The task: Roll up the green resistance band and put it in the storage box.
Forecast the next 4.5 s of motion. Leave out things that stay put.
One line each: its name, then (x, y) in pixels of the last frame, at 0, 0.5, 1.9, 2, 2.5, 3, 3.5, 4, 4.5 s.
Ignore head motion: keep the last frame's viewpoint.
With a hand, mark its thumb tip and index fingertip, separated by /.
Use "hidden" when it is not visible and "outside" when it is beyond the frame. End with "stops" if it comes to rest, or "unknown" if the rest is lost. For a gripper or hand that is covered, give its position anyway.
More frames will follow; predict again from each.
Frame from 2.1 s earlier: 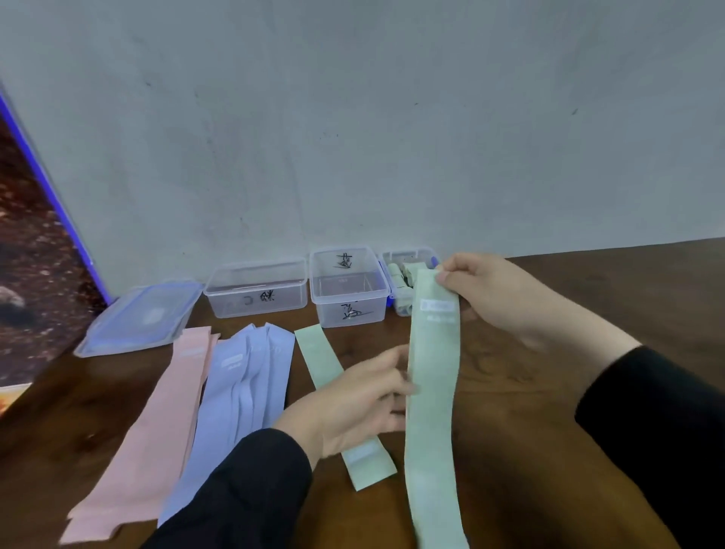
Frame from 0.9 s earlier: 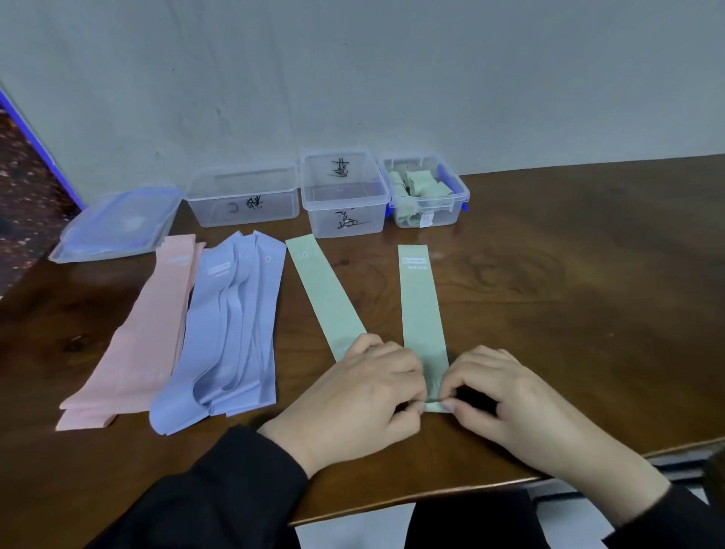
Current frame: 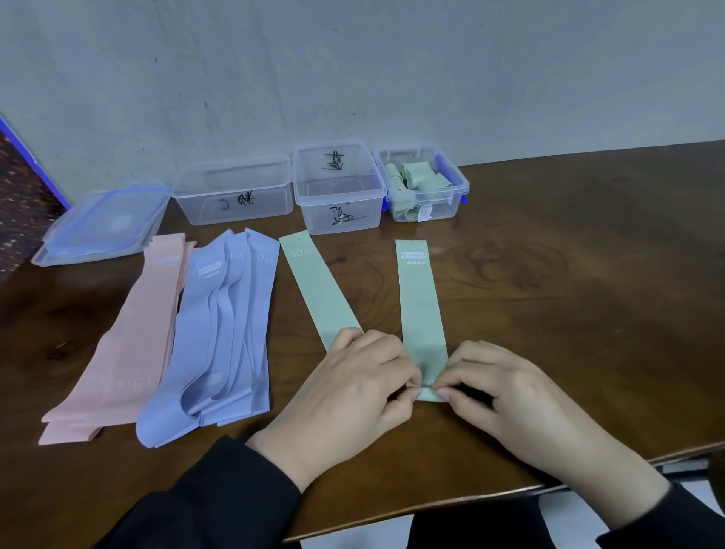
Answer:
green resistance band: (421, 328) (422, 326) (422, 326) (422, 326) (422, 330) (422, 332) (424, 337) (425, 340) (427, 345)
left hand: (418, 384)/(416, 389) (417, 385)/(413, 375) (417, 358)/(412, 350) (420, 364)/(415, 346) (418, 365)/(414, 346) (415, 360)/(409, 346) (416, 359)/(412, 344) (418, 360)/(414, 337) (416, 364)/(412, 338)
right hand: (441, 393)/(432, 394) (438, 390)/(423, 375) (437, 370)/(427, 354) (437, 367)/(425, 353) (437, 363)/(425, 349) (437, 365)/(425, 343) (434, 374)/(427, 344) (434, 367)/(427, 346) (434, 368)/(424, 342)

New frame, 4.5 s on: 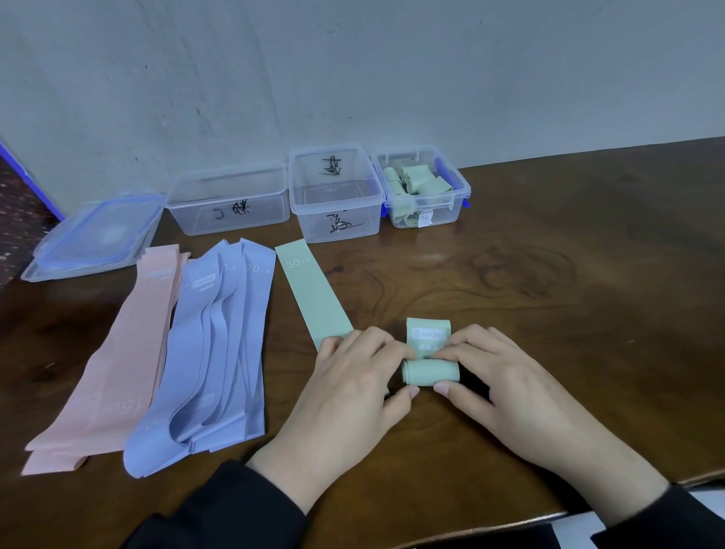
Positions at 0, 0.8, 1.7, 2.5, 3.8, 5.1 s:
green resistance band: (429, 361) (430, 369) (429, 342) (444, 328) (439, 173) hidden
left hand: (418, 381)/(414, 353) (422, 380)/(418, 351) (427, 350)/(425, 320) (440, 337)/(452, 295) (400, 221)/(404, 193) (410, 221)/(408, 195)
right hand: (438, 386)/(427, 358) (437, 388)/(428, 356) (429, 357)/(420, 323) (440, 345)/(432, 319) (439, 175)/(437, 164) (425, 193)/(439, 191)

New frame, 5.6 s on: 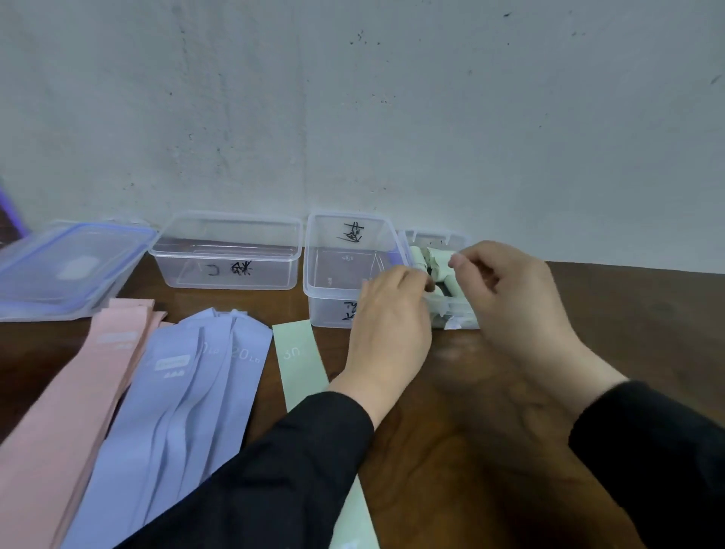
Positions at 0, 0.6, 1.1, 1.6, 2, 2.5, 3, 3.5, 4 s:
green resistance band: (307, 387) (331, 422) (359, 435) (379, 431) (379, 439) (375, 440) (371, 438) stops
left hand: (412, 295)/(426, 288) (310, 446)/(312, 446) (341, 461)/(368, 403) (354, 524)/(381, 490) outside outside outside outside outside
right hand: (459, 260)/(461, 284) (331, 471)/(329, 408) (374, 520)/(376, 457) (395, 504)/(383, 456) outside outside outside outside outside

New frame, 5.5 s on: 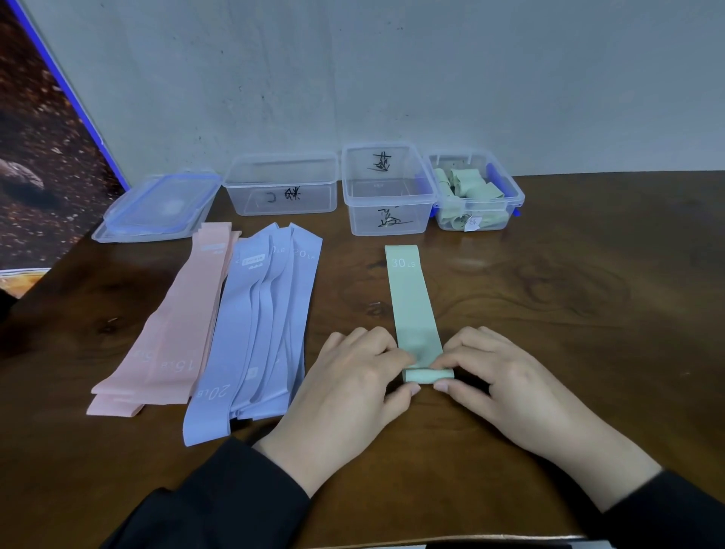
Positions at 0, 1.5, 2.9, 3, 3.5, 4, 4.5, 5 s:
green resistance band: (415, 321) (414, 335) (415, 334) (415, 333) (420, 339) (423, 341) (426, 349) (428, 350)
left hand: (418, 381)/(413, 361) (415, 378)/(414, 361) (410, 358)/(408, 346) (410, 358)/(407, 343) (414, 356)/(407, 343) stops
right hand: (438, 382)/(427, 371) (437, 382)/(421, 362) (430, 361)/(419, 352) (428, 370)/(419, 350) (428, 372)/(422, 353) (429, 365)/(424, 351) (431, 365)/(420, 345) (430, 372)/(423, 341)

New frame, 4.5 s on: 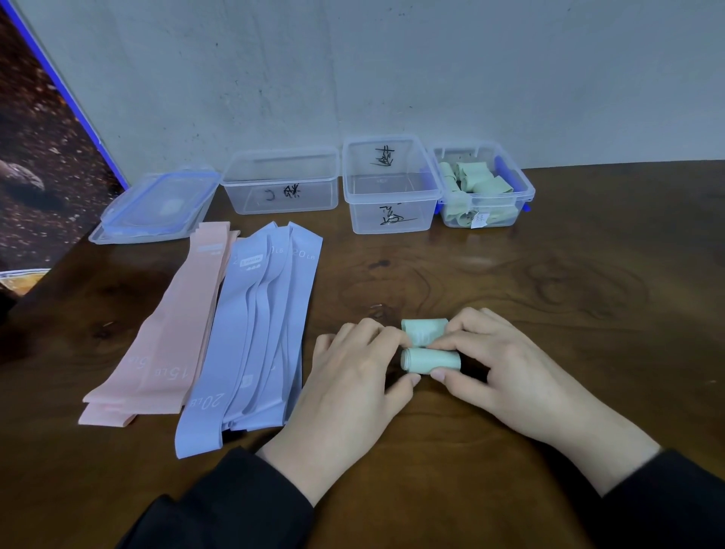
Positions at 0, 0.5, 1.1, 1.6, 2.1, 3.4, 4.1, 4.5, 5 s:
green resistance band: (429, 355) (431, 357) (428, 352) (442, 325) (460, 319) (459, 325) (469, 263) (484, 212) (501, 141)
left hand: (419, 369)/(412, 343) (420, 365)/(411, 345) (416, 358)/(414, 338) (428, 333)/(422, 283) (439, 333)/(452, 294) (445, 310)/(450, 303) (464, 246)/(467, 242) (485, 197)/(484, 208) (438, 195)/(444, 181)
right hand: (434, 373)/(423, 351) (433, 381)/(426, 347) (435, 360)/(429, 342) (436, 345)/(430, 310) (448, 339)/(446, 313) (467, 324)/(459, 290) (492, 255)/(475, 242) (497, 206)/(474, 201) (499, 141)/(504, 133)

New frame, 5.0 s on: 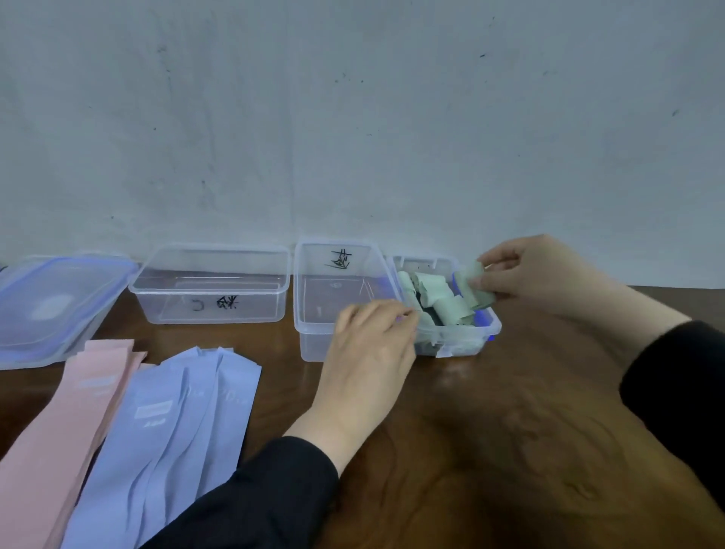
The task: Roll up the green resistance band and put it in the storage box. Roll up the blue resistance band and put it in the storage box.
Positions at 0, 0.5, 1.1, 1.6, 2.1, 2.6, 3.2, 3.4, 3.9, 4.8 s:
green resistance band: (476, 285) (443, 312) (443, 314) (443, 313) (447, 316) (445, 316) (447, 314) hidden hidden hidden
blue resistance band: (113, 481) (113, 481) (113, 481) (113, 481) (113, 481) (113, 481) (113, 481) (113, 481) (113, 481) (207, 423)
left hand: (407, 335)/(413, 317) (411, 357)/(419, 326) (422, 363)/(423, 328) (423, 363)/(425, 324) (424, 363)/(425, 323) (424, 363)/(425, 324) (417, 336)/(427, 322) (375, 310)/(393, 302) (85, 523)/(112, 510) outside
right hand: (472, 282)/(476, 273) (438, 294)/(438, 284) (429, 304)/(435, 295) (433, 289)/(454, 306) (434, 309)/(450, 303) (434, 306)/(452, 310) (456, 263)/(445, 283) (418, 317)/(401, 322) outside/(143, 535) outside

